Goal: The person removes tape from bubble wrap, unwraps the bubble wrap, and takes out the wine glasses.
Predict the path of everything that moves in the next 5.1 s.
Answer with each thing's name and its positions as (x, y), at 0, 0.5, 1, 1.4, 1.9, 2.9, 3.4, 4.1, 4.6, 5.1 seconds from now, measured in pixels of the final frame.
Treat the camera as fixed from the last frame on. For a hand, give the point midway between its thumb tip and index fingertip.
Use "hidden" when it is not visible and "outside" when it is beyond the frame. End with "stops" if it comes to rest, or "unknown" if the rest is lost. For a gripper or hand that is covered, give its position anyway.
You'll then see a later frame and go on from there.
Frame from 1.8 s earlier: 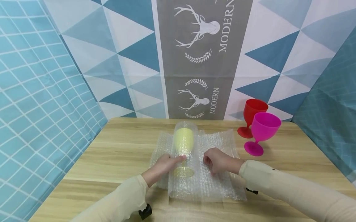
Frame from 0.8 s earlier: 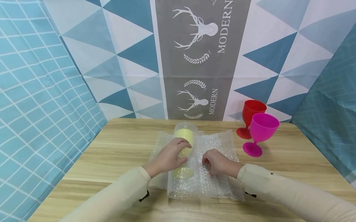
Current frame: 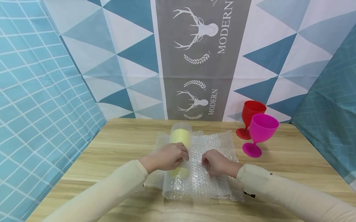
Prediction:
yellow plastic wine glass: (180, 142) (175, 143) (171, 146) (170, 149) (184, 149) stops
clear bubble wrap sheet: (190, 166) (186, 167) (182, 166) (180, 167) (176, 167) (173, 165) stops
left hand: (181, 161) (171, 160) (168, 157) (157, 153) (137, 152) (133, 160) (133, 163) stops

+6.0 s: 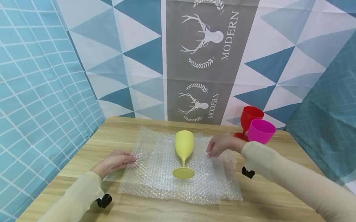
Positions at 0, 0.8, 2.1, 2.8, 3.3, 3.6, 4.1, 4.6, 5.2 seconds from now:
yellow plastic wine glass: (184, 150) (184, 150) (184, 152) (185, 151) (186, 150) (186, 152) (189, 153) (194, 149) (196, 140)
right hand: (206, 156) (194, 137) (183, 137) (183, 137) (182, 134) (181, 136) (184, 132) (190, 129) (190, 134)

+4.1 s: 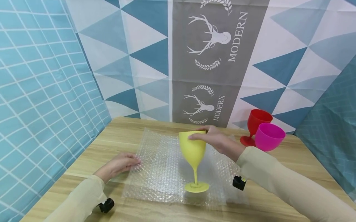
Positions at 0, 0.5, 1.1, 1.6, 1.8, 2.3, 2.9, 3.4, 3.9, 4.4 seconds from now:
yellow plastic wine glass: (194, 157) (198, 153) (201, 144) (213, 141) (223, 143) (246, 150) (254, 156) (257, 157) (262, 159) (266, 160)
right hand: (189, 135) (195, 132) (195, 137) (210, 136) (222, 136) (246, 143) (255, 150) (259, 151) (268, 149) (272, 149)

